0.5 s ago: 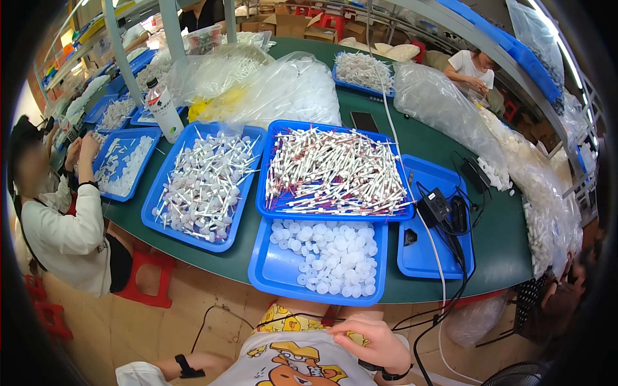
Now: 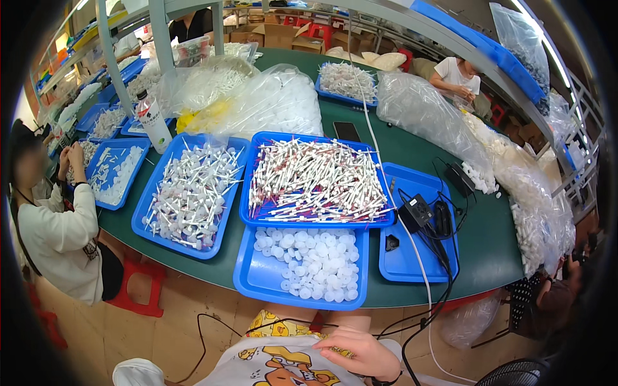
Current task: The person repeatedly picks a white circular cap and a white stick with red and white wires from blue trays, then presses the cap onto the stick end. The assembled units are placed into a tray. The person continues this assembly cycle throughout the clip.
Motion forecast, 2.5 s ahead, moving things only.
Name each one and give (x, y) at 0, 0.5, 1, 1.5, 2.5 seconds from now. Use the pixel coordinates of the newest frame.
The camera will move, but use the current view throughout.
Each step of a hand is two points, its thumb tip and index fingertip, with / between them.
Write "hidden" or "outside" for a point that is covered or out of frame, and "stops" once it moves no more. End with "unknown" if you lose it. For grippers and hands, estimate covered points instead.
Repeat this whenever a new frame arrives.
left hand: (185, 305)/(186, 302) (152, 226)/(152, 218) (238, 366)/(239, 365) (214, 341)/(213, 339) (325, 273)/(326, 261)
right hand: (322, 353)/(314, 345) (330, 360)/(322, 351) (339, 345)/(335, 338) (368, 273)/(367, 265) (378, 249)/(374, 233)

